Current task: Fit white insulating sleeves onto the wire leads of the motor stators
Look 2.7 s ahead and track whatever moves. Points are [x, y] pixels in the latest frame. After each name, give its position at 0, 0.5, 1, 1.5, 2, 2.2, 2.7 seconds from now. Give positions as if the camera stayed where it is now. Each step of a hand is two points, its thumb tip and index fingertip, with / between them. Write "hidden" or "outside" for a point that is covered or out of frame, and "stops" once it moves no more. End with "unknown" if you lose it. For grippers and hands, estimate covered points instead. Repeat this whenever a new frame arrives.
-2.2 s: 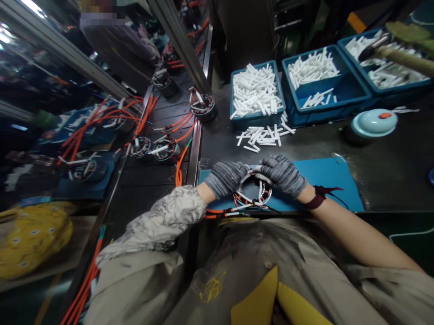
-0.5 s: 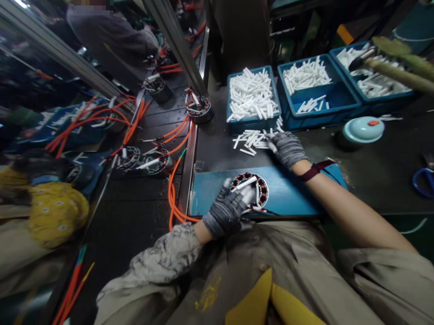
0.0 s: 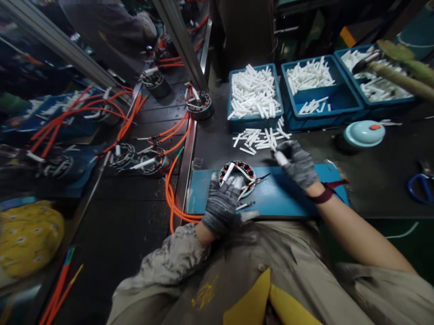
white insulating sleeve: [277, 155] [268, 177] [268, 177] [268, 177] [258, 176] [263, 173] [264, 173]
left hand: [256, 209]/[246, 181] [241, 211]/[240, 193] [239, 211]/[239, 193] [236, 190]/[243, 181] [238, 188]/[246, 178] [249, 210]/[244, 194] [238, 206]/[244, 202]
right hand: [277, 153]/[273, 147] [269, 180]/[260, 179] [245, 190]/[246, 186] [264, 180]/[262, 174] [257, 179]/[248, 173] [265, 151]/[263, 148] [276, 154]/[277, 148]

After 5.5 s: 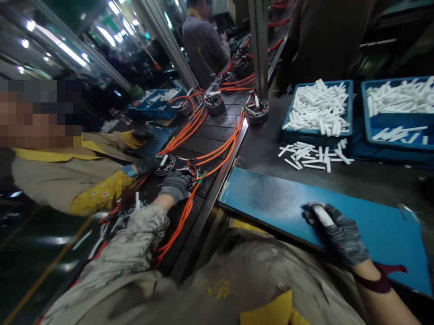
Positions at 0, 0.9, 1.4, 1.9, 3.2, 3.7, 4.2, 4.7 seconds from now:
motor stator with orange leads: hidden [254, 197] [279, 194] [284, 198] [288, 199] [289, 199] [291, 184] [291, 196]
right hand: [315, 206]/[306, 208] [292, 218]/[293, 199] [290, 192]/[285, 173] [299, 192]/[286, 178] [283, 193]/[283, 192] [303, 199]/[302, 196] [309, 174]/[306, 166] [334, 196]/[331, 189]

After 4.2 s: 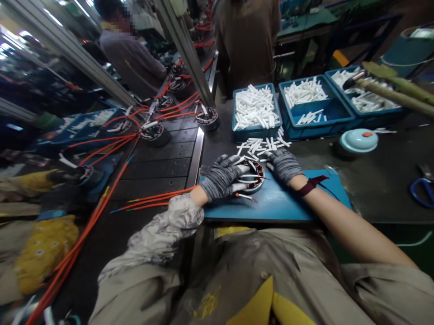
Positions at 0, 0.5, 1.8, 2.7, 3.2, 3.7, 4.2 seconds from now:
motor stator with orange leads: [248, 176] [249, 189] [247, 186] [246, 188] stops
white insulating sleeve: hidden [282, 171] [284, 179] [259, 184] [267, 181] stops
white insulating sleeve: hidden hidden hidden hidden [286, 156] [284, 205] [280, 209]
left hand: [245, 183]/[249, 169] [248, 196]/[260, 190] [247, 199]/[257, 191] [247, 197]/[259, 192] [245, 222]/[247, 212] [247, 213]/[247, 207] [253, 221]/[255, 212]
right hand: [266, 163]/[262, 157] [284, 175]/[282, 170] [284, 184]/[284, 182] [263, 185]/[253, 180] [285, 160]/[286, 156] [287, 204]/[284, 202] [272, 208]/[273, 209]

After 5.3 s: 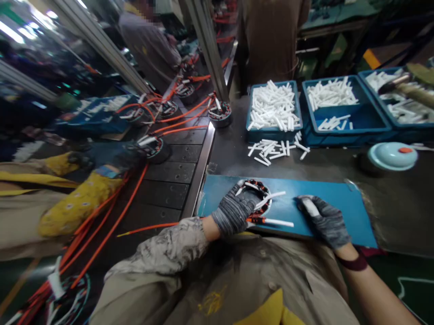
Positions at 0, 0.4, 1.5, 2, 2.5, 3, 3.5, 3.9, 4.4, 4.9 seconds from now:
motor stator with orange leads: [254, 197] [182, 187] [72, 213] stops
white insulating sleeve: [277, 194] [198, 160] [102, 180] stops
left hand: [257, 220]/[263, 200] [194, 189]/[185, 180] [213, 162]/[214, 156] [214, 162]/[215, 156] unknown

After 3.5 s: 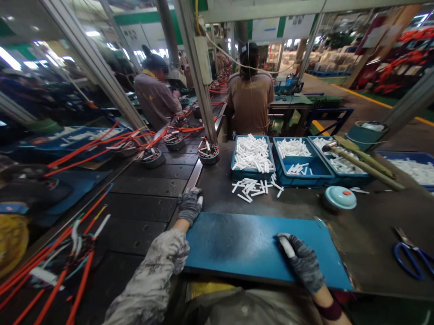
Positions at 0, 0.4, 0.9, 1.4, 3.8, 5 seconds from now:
motor stator with orange leads: [152, 157] [152, 157] [152, 157] [152, 157] [169, 215] [236, 250]
left hand: [199, 198]/[201, 191] [199, 198]/[200, 191] [199, 198]/[201, 191] [199, 198]/[201, 191] [176, 203]/[170, 205] [231, 220]/[236, 211]
right hand: [281, 239]/[276, 236] [280, 239]/[276, 237] [280, 238]/[276, 237] [281, 239]/[276, 236] [276, 250]/[270, 240] [252, 223]/[241, 214]

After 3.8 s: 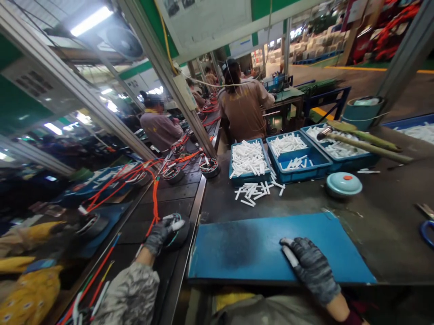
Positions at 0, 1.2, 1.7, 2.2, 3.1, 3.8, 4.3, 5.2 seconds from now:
motor stator with orange leads: [174, 230] [233, 248] [234, 248] [237, 247] [237, 239] [235, 234] [228, 235] [232, 235]
left hand: [186, 219]/[182, 221] [234, 226]/[239, 216] [228, 227]/[230, 226] unknown
right hand: [287, 249]/[281, 240] [251, 226]/[243, 219] [229, 229]/[239, 237] [236, 232]/[239, 233] [251, 213]/[248, 208] [263, 241]/[258, 233] [256, 213]/[251, 210] [293, 256]/[290, 255]

